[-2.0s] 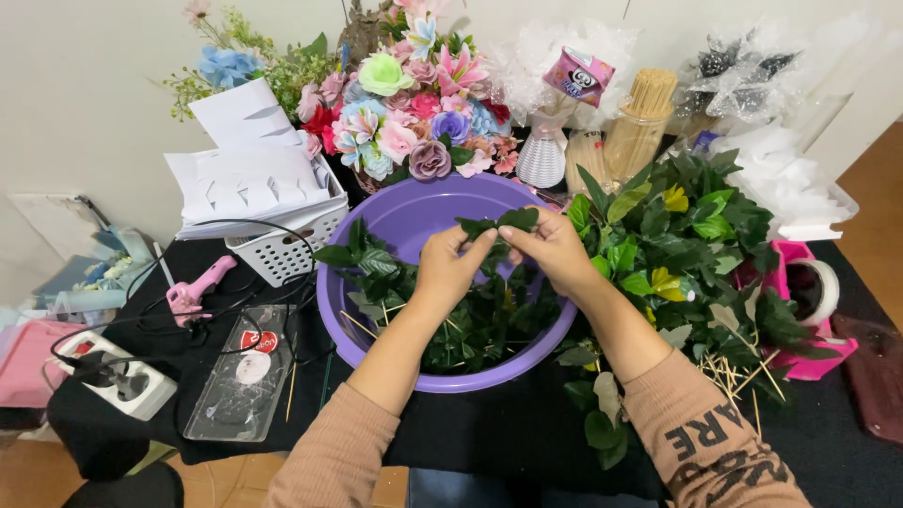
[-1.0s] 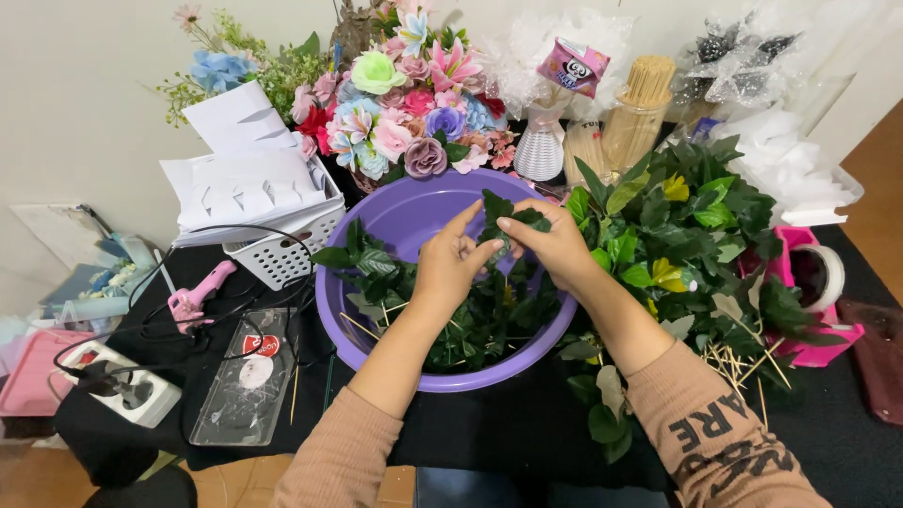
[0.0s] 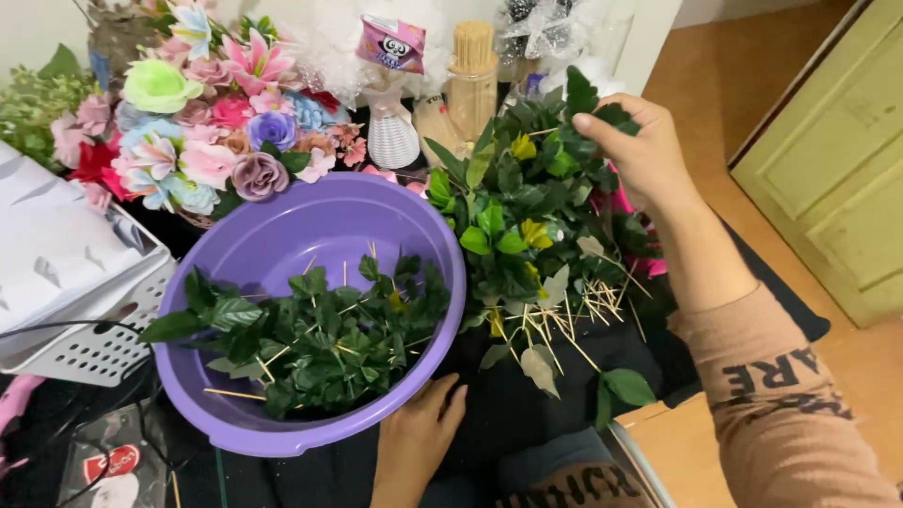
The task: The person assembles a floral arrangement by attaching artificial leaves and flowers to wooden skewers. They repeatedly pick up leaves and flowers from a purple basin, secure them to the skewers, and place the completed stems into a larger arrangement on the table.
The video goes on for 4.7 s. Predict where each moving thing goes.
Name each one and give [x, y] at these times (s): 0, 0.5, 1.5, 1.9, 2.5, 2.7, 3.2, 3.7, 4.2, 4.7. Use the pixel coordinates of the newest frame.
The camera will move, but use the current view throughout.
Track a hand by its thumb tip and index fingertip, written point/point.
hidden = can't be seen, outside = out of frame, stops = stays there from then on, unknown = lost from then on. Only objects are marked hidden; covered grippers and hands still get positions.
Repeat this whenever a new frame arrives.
dark green ivy leaf sprig: [593, 107] [559, 130] [550, 123] [550, 123] [534, 127] [531, 123] [527, 121] [524, 121] [527, 122] hidden
right hand: [577, 123]/[584, 124] [547, 148]/[552, 146] [547, 134]/[555, 132] [550, 132]/[555, 129] [519, 149]/[526, 140] [520, 146]/[526, 140] [521, 145]/[526, 139] [520, 143]/[525, 135] [533, 155]/[534, 130] [604, 370]/[592, 347]

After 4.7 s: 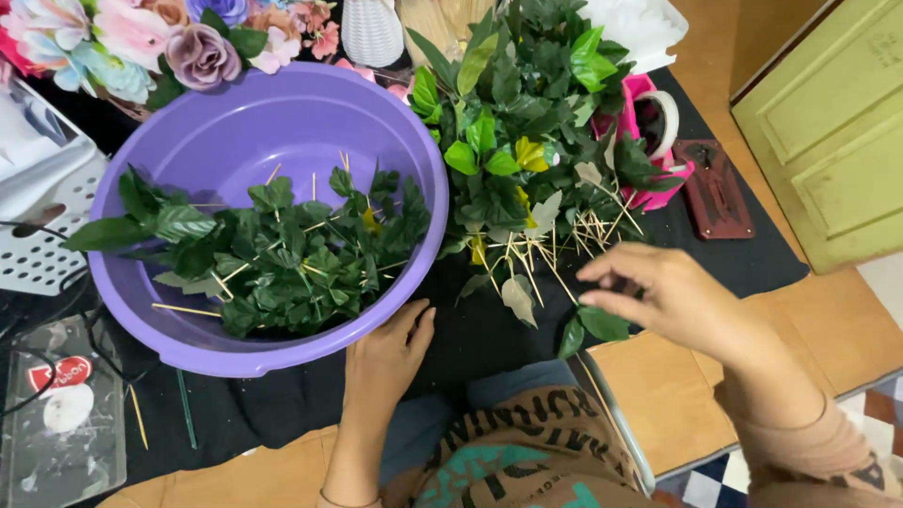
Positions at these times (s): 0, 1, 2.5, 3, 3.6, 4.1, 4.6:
green sprig with smooth oval leaves: [593, 326] [615, 310] hidden hidden hidden hidden hidden
dark green ivy leaf sprig: hidden hidden hidden hidden [285, 184] [375, 295] [436, 311]
left hand: [429, 315]/[426, 302] [426, 315]/[425, 302] [422, 317]/[421, 308] [421, 318]/[423, 316] [422, 332]/[419, 319] [366, 299]/[373, 278] [415, 323]/[417, 305]
right hand: [588, 308]/[578, 283] [609, 308]/[591, 277] [566, 152]/[561, 116] [287, 224]/[282, 198] [311, 179]/[286, 135] [409, 315]/[410, 302] [456, 293]/[457, 287]

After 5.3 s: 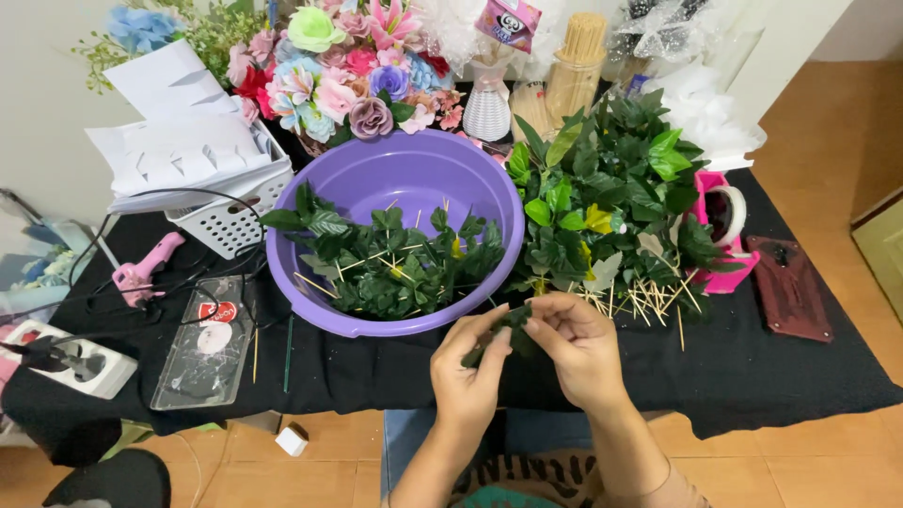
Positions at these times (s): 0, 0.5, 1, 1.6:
dark green ivy leaf sprig: [504, 332] [486, 321] [486, 321] [500, 329]
left hand: [506, 331]/[506, 307] [485, 314]/[492, 310] [499, 324]/[498, 318] [487, 315]/[487, 349]
right hand: [528, 324]/[534, 305] [512, 313]/[510, 313] [511, 323]/[513, 325] [514, 319]/[523, 324]

